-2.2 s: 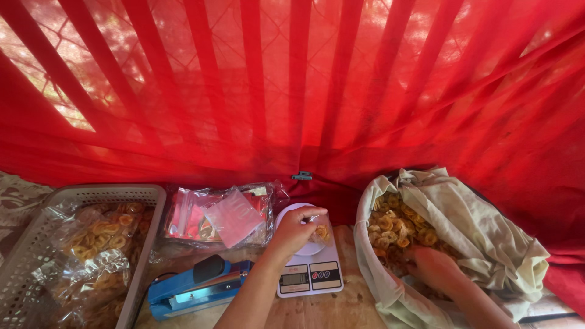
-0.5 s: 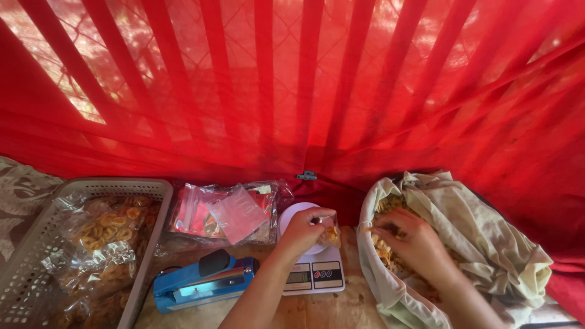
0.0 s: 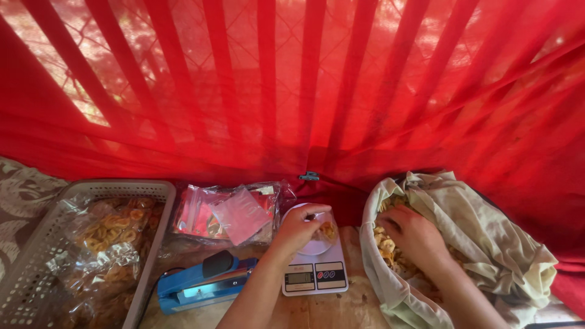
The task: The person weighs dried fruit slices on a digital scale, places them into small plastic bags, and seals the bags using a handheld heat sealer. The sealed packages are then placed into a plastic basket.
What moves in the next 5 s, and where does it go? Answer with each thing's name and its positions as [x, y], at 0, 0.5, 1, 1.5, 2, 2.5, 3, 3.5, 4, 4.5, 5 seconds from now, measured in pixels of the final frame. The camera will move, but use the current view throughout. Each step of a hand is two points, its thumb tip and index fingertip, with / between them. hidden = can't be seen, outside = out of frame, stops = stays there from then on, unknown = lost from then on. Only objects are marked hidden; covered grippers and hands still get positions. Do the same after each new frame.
small clear plastic bag of dried fruit slices: [326, 229] [328, 228] [335, 234] [320, 234] [313, 224] [310, 231] [310, 223] [310, 223] [310, 223] [321, 228] [334, 230]
left hand: [318, 223]/[329, 208] [319, 227]/[332, 208] [332, 226]/[338, 216] [301, 231]/[316, 219] [302, 225]/[316, 213] [298, 224]/[310, 219] [307, 262]/[318, 255] [310, 263]/[324, 253] [311, 255]/[316, 236] [315, 220]/[321, 210] [325, 221]/[333, 215]
right hand: [383, 226]/[382, 222] [404, 260]/[405, 256] [360, 233]/[355, 225] [340, 235]/[340, 231] [334, 234]/[327, 221] [388, 228]/[388, 221] [414, 239]/[412, 232] [402, 269]/[403, 264] [401, 260]/[402, 254] [402, 242]/[397, 238] [348, 226]/[342, 221]

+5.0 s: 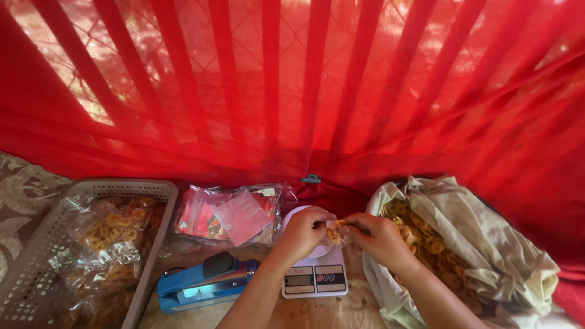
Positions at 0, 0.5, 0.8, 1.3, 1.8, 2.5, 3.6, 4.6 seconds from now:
small clear plastic bag of dried fruit slices: [334, 234] [315, 214] [322, 219] [323, 235] [344, 242] [323, 233] [315, 225] [311, 226]
left hand: [325, 225]/[333, 218] [315, 208]/[313, 206] [311, 217]/[318, 199] [316, 227]/[327, 214] [337, 233]/[347, 224] [316, 224]/[326, 209] [309, 229]/[322, 214] [304, 262]/[316, 253]
right hand: [348, 230]/[342, 225] [438, 270]/[439, 264] [437, 295]/[442, 293] [400, 265]/[399, 261] [356, 236]/[348, 224] [404, 273]/[402, 267] [356, 226]/[353, 220] [399, 256]/[396, 251]

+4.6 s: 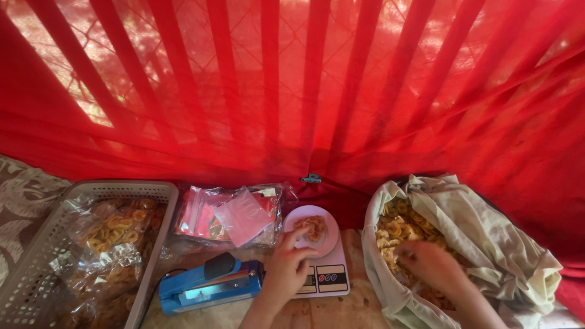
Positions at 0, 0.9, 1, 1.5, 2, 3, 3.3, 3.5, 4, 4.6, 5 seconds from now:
left hand: [304, 263]/[316, 254] [311, 265]/[322, 251] [309, 264]/[321, 250] [306, 260]/[316, 247] [290, 249]/[299, 238] [292, 252]/[302, 243] [293, 251]/[302, 242] [292, 248]/[301, 239] [291, 243]/[299, 233] [293, 239]/[299, 228] [290, 242]/[298, 233]
right hand: [399, 256]/[396, 251] [412, 273]/[400, 261] [423, 279]/[408, 263] [416, 259]/[412, 253] [365, 287]/[362, 281] [407, 272]/[399, 257] [423, 263]/[424, 258] [424, 262]/[422, 255] [417, 255]/[412, 248] [327, 244]/[328, 234] [395, 232]/[392, 217]

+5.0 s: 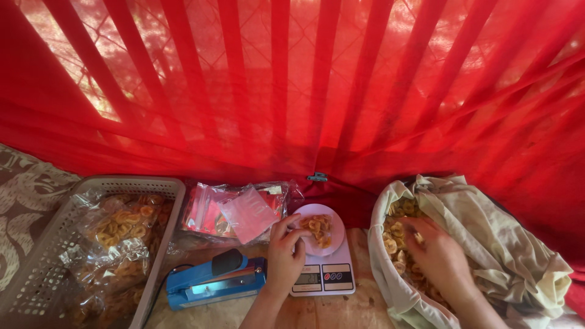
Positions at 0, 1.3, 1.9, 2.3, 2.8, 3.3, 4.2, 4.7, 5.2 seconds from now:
left hand: [299, 241]/[307, 233] [313, 255]/[317, 240] [310, 265]/[313, 242] [307, 264]/[313, 241] [308, 265]/[317, 246] [302, 258]/[309, 249] stops
right hand: [406, 234]/[404, 219] [348, 240]/[340, 228] [325, 243]/[324, 235] [329, 250]/[323, 240] [329, 252]/[328, 243] [409, 262]/[411, 253] [386, 270]/[387, 264] [344, 246]/[339, 230] [448, 235]/[448, 222]

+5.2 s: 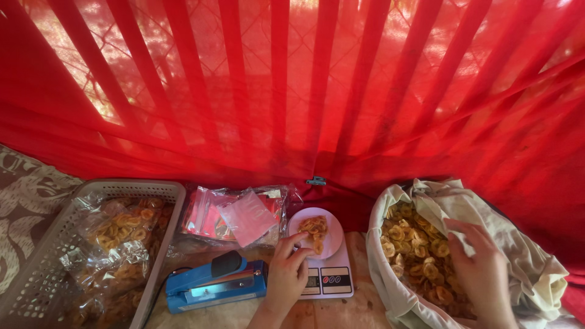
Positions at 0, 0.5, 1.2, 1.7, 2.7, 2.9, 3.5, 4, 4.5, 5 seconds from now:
small clear plastic bag of dried fruit slices: [314, 231] [314, 231] [328, 231] [335, 247] [325, 240] [323, 240] [319, 248] [323, 252] [322, 255] [316, 258]
left hand: [304, 260]/[311, 252] [306, 261]/[315, 252] [312, 247]/[312, 236] [317, 251]/[314, 248] [303, 223]/[296, 202] [307, 228]/[317, 224] [301, 233]/[312, 229] [305, 238]/[318, 236] [299, 241]/[308, 236] [294, 237]/[304, 236]
right hand: [448, 235]/[448, 221] [413, 251]/[409, 240] [349, 252]/[345, 243] [357, 263]/[354, 250] [342, 224]/[339, 222] [343, 224]/[339, 221] [334, 243]/[331, 237] [343, 235]/[339, 233] [341, 234]/[332, 234] [343, 230]/[329, 229]

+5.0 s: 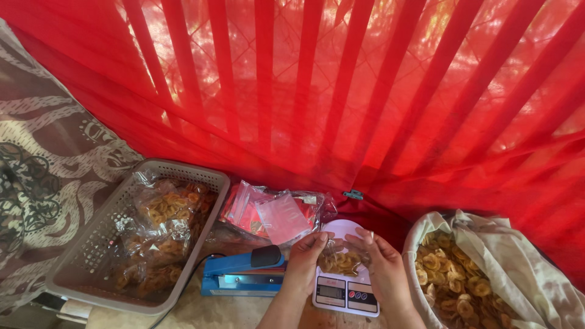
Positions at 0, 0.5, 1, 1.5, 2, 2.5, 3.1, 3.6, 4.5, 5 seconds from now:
small clear plastic bag of dried fruit slices: [343, 257] [338, 259] [272, 259] [246, 285] [237, 286] [235, 286] [235, 287] [241, 284] [237, 285] [237, 287]
left hand: [324, 235]/[333, 236] [320, 244]/[327, 244] [261, 290]/[265, 274] [253, 295]/[247, 280] [244, 292]/[232, 278] [243, 289]/[229, 275] [246, 287]/[224, 276] stops
right hand: [371, 237]/[357, 235] [355, 239]/[346, 238] [269, 246]/[262, 232] [256, 289]/[244, 283] [256, 286]/[242, 281] [262, 283]/[245, 278] [262, 291]/[248, 278] [269, 293]/[257, 265] [249, 284]/[240, 261] [250, 282]/[235, 266]

